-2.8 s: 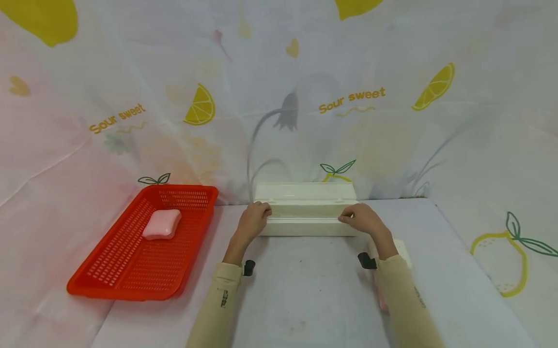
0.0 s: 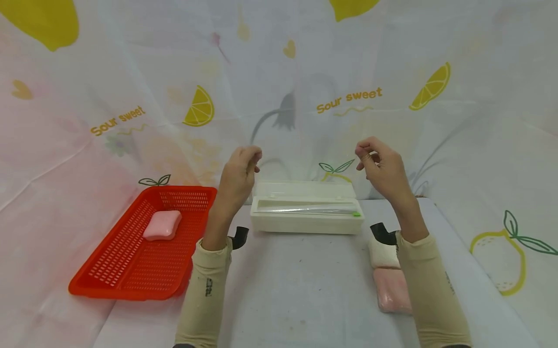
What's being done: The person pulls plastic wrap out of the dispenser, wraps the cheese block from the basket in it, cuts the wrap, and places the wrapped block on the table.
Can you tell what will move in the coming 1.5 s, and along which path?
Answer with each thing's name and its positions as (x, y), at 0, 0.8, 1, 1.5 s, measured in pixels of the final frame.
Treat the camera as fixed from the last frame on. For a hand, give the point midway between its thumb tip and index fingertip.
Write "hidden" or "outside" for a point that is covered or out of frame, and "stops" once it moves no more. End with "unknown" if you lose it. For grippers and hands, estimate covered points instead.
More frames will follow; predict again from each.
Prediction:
clear plastic wrap sheet: (307, 186) (308, 174) (309, 173) (311, 180)
left hand: (255, 156) (241, 128) (235, 127) (231, 133)
right hand: (351, 151) (368, 119) (377, 114) (395, 117)

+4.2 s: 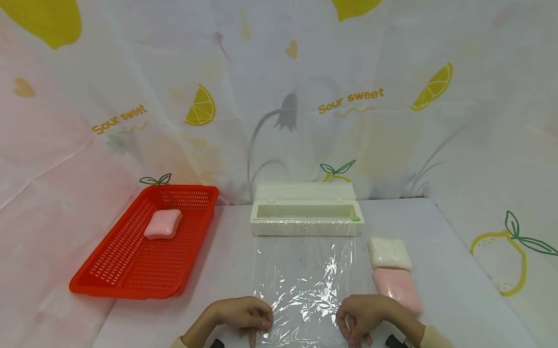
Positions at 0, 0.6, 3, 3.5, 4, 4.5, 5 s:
pink cheese block: (163, 224) (163, 224) hidden (167, 223) (165, 227) (164, 221) (180, 217)
left hand: (263, 332) (250, 289) unknown

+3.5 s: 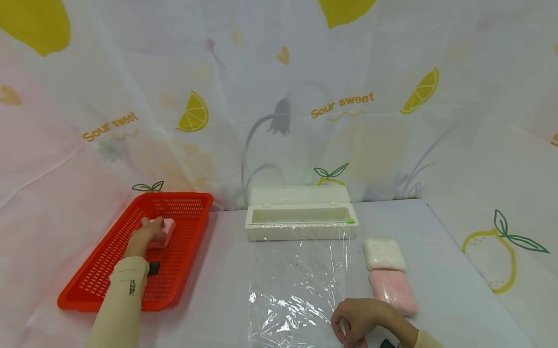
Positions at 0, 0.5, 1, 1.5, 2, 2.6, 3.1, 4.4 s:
pink cheese block: (160, 231) (158, 235) (157, 228) (173, 224) (208, 233) (261, 251) (293, 269) (304, 290)
left hand: (157, 231) (152, 235) (149, 232) (165, 231) (200, 245) (250, 263) (280, 282) (294, 301)

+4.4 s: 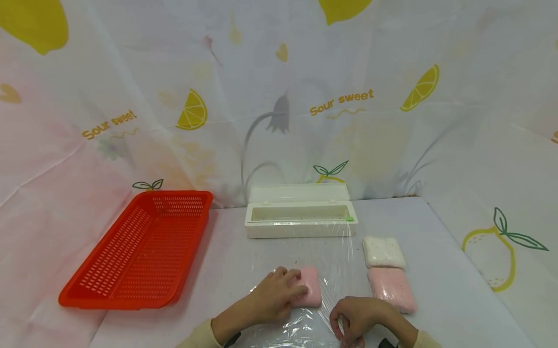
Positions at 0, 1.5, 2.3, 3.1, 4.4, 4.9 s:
clear plastic wrap sheet: (301, 285) (300, 285) (301, 285) (302, 274) (302, 270) (302, 269)
left hand: (292, 299) (263, 341) (256, 342) (258, 308) (261, 285) (260, 278)
right hand: (338, 346) (339, 346) (339, 345) (344, 312) (332, 269) (331, 266)

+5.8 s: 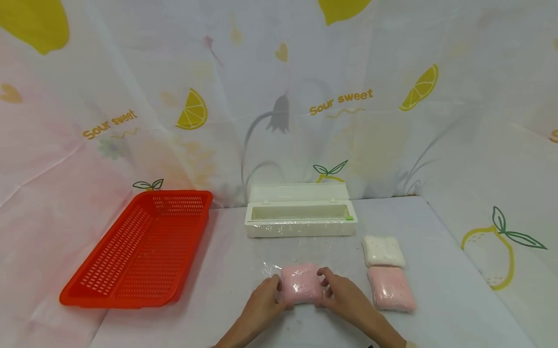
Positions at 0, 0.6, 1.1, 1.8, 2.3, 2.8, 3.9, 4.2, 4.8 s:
pink cheese block: (302, 284) (302, 283) (302, 260) (300, 245) (300, 243) stops
clear plastic wrap sheet: (302, 267) (302, 265) (302, 251) (300, 241) (300, 239) (302, 241) (301, 238) (300, 237) (296, 237)
left hand: (283, 301) (285, 297) (283, 259) (281, 234) (282, 234) (280, 234) (281, 235) (281, 235) (294, 222)
right hand: (311, 291) (312, 288) (311, 259) (309, 234) (309, 232) (338, 216) stops

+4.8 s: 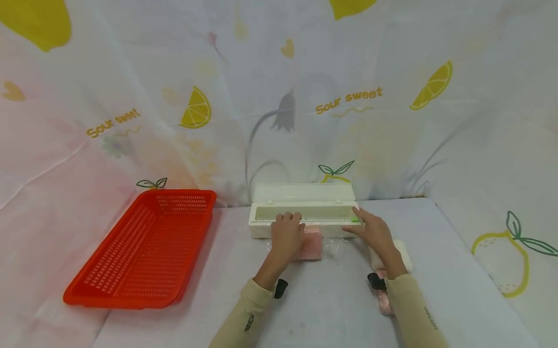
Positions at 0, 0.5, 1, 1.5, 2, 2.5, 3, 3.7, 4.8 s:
green cutter slider: (355, 219) (354, 218) (354, 218) (346, 221) (252, 221) stops
left hand: (298, 224) (347, 218) (351, 219) (343, 220) (244, 223) (245, 217) (255, 221) (261, 227) (265, 245)
right hand: (346, 219) (347, 218) (348, 219) (347, 219) (346, 219) (345, 218) (347, 219) (343, 221) (338, 239)

